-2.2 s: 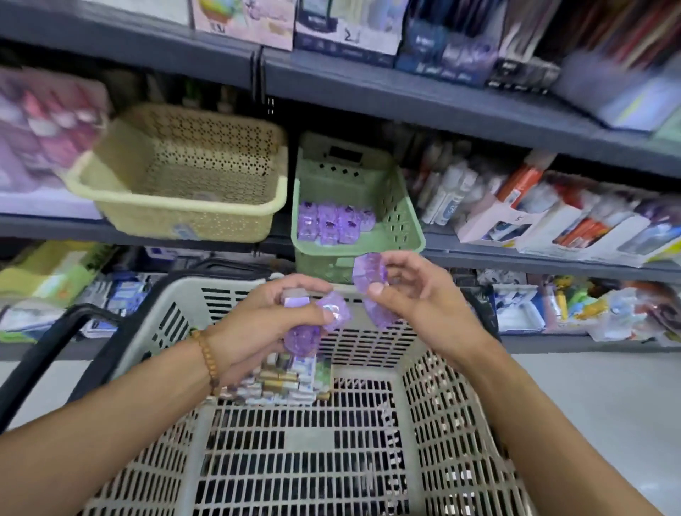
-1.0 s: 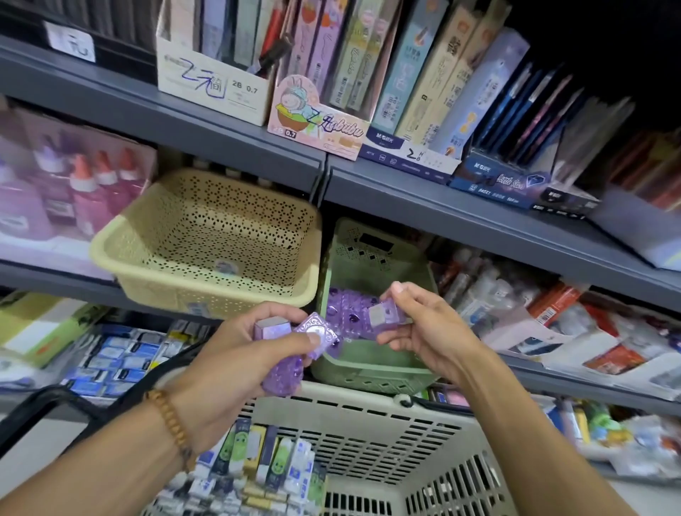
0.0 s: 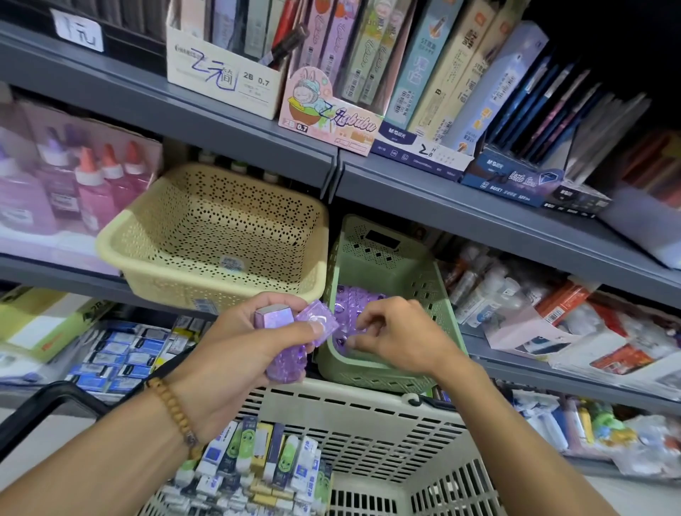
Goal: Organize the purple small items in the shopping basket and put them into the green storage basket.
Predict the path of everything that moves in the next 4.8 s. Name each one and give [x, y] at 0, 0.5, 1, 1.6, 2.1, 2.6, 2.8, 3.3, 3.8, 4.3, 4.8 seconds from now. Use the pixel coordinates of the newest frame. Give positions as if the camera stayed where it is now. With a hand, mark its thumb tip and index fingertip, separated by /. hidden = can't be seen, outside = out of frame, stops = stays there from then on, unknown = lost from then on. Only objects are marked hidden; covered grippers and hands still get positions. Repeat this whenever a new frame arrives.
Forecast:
purple sharpener: [317, 321] [320, 322] [378, 334] hidden hidden hidden hidden hidden hidden hidden hidden
purple sharpener: [275, 319] [275, 315] [289, 329] [308, 322] [332, 346] [378, 341] [378, 345] hidden hidden hidden hidden
purple sharpener: [286, 363] [288, 365] [285, 370] [283, 340] [291, 367] [309, 333] [318, 330] [346, 347] [412, 345] [421, 346] [421, 346]
left hand: [327, 339]/[318, 314] [326, 325]/[325, 319] [304, 299]/[309, 323] [332, 343]/[331, 326] [319, 338]/[336, 335] [326, 358]/[316, 314] [330, 353]/[326, 314] [336, 314]/[341, 336] [359, 356]/[350, 324] [356, 360]/[346, 324] [358, 333]/[345, 304]
right hand: [346, 341]/[358, 336] [341, 331]/[317, 295] [369, 353]/[380, 326] [347, 328]/[336, 302] [319, 370]/[310, 337] [379, 355]/[380, 337] [377, 340]/[382, 325] [327, 358]/[329, 311] [422, 347]/[403, 331] [448, 338]/[450, 323] [451, 318]/[446, 311]

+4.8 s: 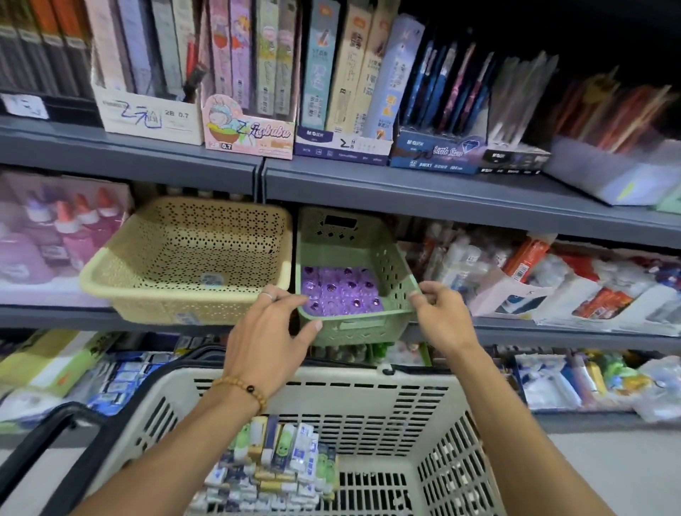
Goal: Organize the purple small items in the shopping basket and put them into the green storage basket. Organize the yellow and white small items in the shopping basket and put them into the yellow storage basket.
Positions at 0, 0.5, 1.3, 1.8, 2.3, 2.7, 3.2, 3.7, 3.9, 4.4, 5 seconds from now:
handful of green and white erasers: hidden hidden [205, 446] [192, 440] [100, 419] outside [9, 239] [106, 249] [98, 274] [103, 279] [114, 280]
yellow eraser: hidden hidden hidden hidden [133, 402] [86, 330] [32, 284] [22, 274] [20, 276] [22, 270] [10, 268]
left hand: [321, 316]/[309, 293] [292, 497]/[271, 411] [186, 474]/[197, 407] [184, 466]/[200, 404] [150, 426]/[158, 390] [119, 356]/[120, 321] [72, 311]/[60, 268] [62, 297]/[47, 255] [64, 300]/[49, 259] [71, 288]/[57, 256] [58, 283]/[48, 250]
right hand: [415, 289]/[412, 285] [312, 445]/[318, 482] [223, 431]/[218, 440] [226, 415]/[216, 414] [187, 391]/[188, 367] [159, 316]/[146, 290] [160, 269]/[164, 252] [185, 268]/[192, 260] [172, 273]/[192, 285] [195, 269]/[201, 267] [162, 283]/[182, 252]

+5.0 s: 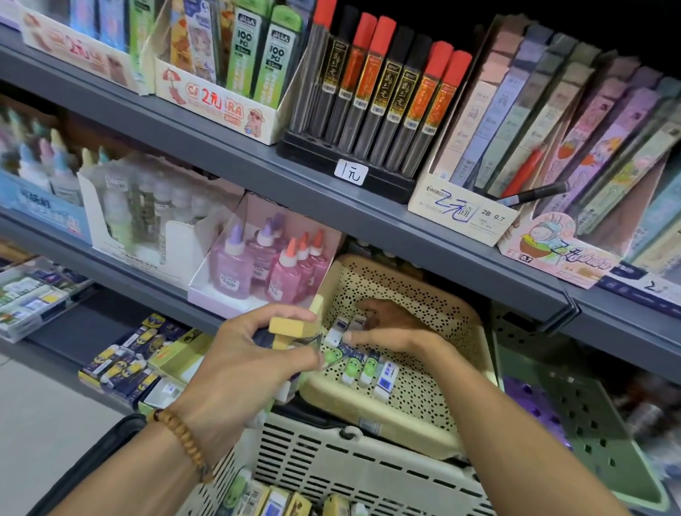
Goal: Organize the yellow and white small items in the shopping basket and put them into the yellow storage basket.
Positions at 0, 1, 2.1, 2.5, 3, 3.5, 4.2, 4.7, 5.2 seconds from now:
handful of green and white erasers: [359, 362] [354, 362] [344, 354] [333, 342] [342, 348] stops
yellow eraser: [289, 327] [278, 325] [270, 320] [269, 316] [269, 309] [281, 317] [287, 314] [315, 349] [298, 325]
yellow eraser: [282, 343] [275, 342] [269, 335] [268, 332] hidden hidden [309, 348] [309, 354] [310, 360]
green cartoon eraser: hidden [289, 387] [279, 383] [280, 378] [300, 358] [344, 338] [363, 351] stops
green cartoon eraser: hidden hidden hidden hidden hidden hidden [325, 329] [358, 326] [371, 355]
left hand: [328, 358]/[321, 315] [325, 351]/[312, 328] [317, 341]/[305, 324] [317, 340]/[306, 317] [324, 315]/[307, 304] [334, 330]/[319, 321] [333, 333]/[327, 316] [327, 305]/[346, 322] [340, 342]/[341, 298]
right hand: [340, 339]/[352, 304] [384, 360]/[387, 329] [337, 376]/[343, 337] [315, 356]/[330, 325] [327, 330]/[333, 319] [360, 332]/[344, 332] [366, 326]/[365, 336] [371, 321]/[365, 325] [378, 346]/[376, 352]

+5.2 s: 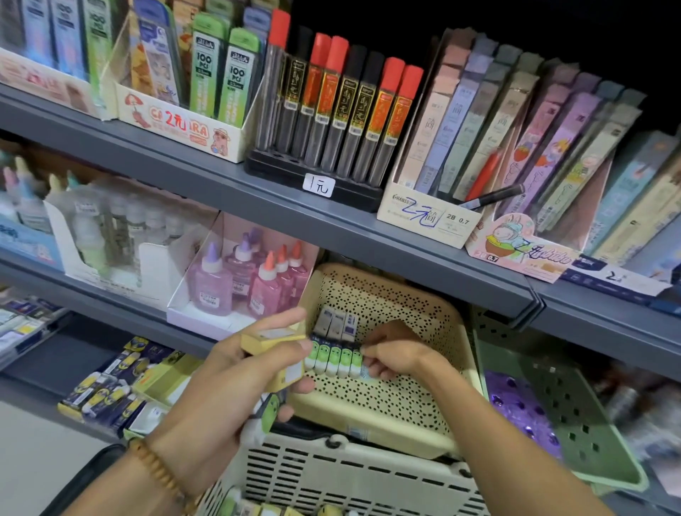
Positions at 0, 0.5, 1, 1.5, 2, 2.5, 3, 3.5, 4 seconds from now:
yellow eraser: [271, 340] [297, 357] [336, 375] [326, 379] [313, 384] [313, 384] [313, 384] [313, 384] hidden
yellow eraser: [285, 375] [277, 358] [270, 343] [291, 357] [340, 386] [336, 388] stops
green cartoon eraser: [262, 418] [258, 407] [254, 397] [264, 412] [272, 382] [288, 372] [383, 344] [364, 365] [363, 367]
green cartoon eraser: hidden hidden hidden hidden [255, 334] [261, 323] [275, 361] [301, 346] [304, 348]
white and blue eraser: hidden hidden [238, 383] [259, 384] [255, 370] [267, 363] [267, 381] [282, 377] [281, 382]
left hand: [314, 354]/[315, 309] [337, 366]/[318, 293] [283, 320]/[292, 332] [308, 334]/[310, 329] [285, 353]/[281, 301] [291, 347]/[278, 284] [298, 322]/[299, 313] [305, 338]/[320, 324] [307, 338]/[319, 332]
right hand: [363, 352]/[362, 358] [302, 349]/[308, 359] [341, 366]/[340, 369] [299, 327]/[288, 339] [343, 379]/[336, 380] [294, 350]/[307, 350] [386, 334]/[382, 335] [369, 358]/[363, 345] [365, 361]/[360, 346]

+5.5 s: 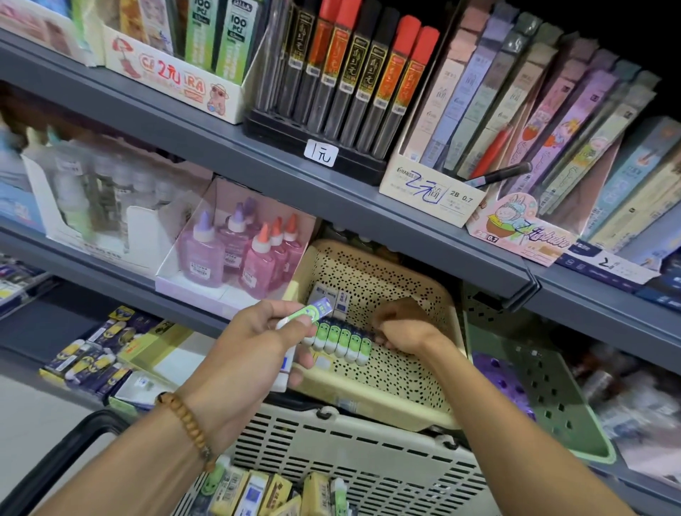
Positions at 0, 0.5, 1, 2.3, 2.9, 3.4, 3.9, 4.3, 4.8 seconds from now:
green cartoon eraser: [306, 314] [370, 316] [376, 352] stops
white and blue eraser: [284, 367] [297, 351] [317, 330] [351, 309] stops
left hand: [307, 317]/[311, 310] [301, 358]/[319, 309] [320, 338]/[316, 324] [334, 344]/[342, 331] outside/[269, 466] outside/[255, 484] outside/[291, 473] outside/[284, 474] outside/[277, 482]
right hand: [373, 325]/[366, 326] [386, 309]/[378, 306] [384, 328]/[373, 326] [384, 299]/[375, 296] [348, 492]/outside [325, 485]/outside [320, 495]/[331, 515] [324, 514]/[341, 512] outside/[342, 514]

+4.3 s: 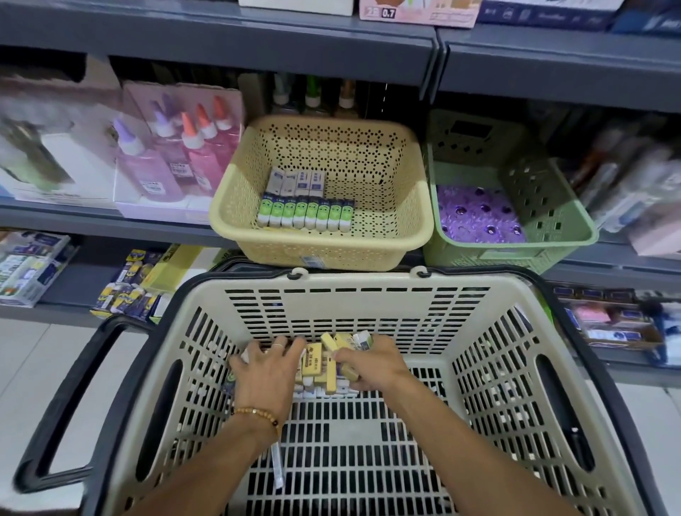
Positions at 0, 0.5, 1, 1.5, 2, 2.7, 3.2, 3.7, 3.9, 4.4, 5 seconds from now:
handful of yellow and white erasers: hidden [296, 363] [268, 353] [210, 260] [180, 215] [156, 190] [161, 198] [172, 197] [170, 195] [172, 192] [160, 191]
yellow eraser: hidden [351, 368] [349, 349] [292, 202] [286, 226] stops
white and blue eraser: hidden [372, 339] [379, 319] [349, 172] [316, 212] [339, 168] [326, 182] stops
green cartoon eraser: hidden hidden [366, 319] [336, 171] [312, 218] [340, 187] [357, 168] [364, 214] [364, 215] [352, 213] [318, 198]
white and blue eraser: hidden hidden hidden [220, 314] [194, 265] [171, 238] [175, 242] [191, 241] [192, 236] [202, 225] [219, 195]
left hand: [281, 375]/[296, 335] [277, 382]/[294, 343] [288, 369]/[284, 331] [238, 275]/[228, 202] [219, 222]/[199, 164] [193, 196]/[183, 142] [191, 206]/[195, 150] [193, 195]/[197, 155] [182, 188]/[203, 149] [187, 176]/[196, 148] [191, 179]/[145, 150]
right hand: [331, 354]/[348, 350] [352, 367]/[348, 351] [349, 339]/[343, 324] [315, 197]/[313, 191] [305, 237]/[318, 236] [340, 165]/[343, 174] [344, 176]/[356, 177] [365, 194]/[357, 201] [359, 202]/[354, 194] [327, 208]/[343, 182] [236, 203]/[226, 201]

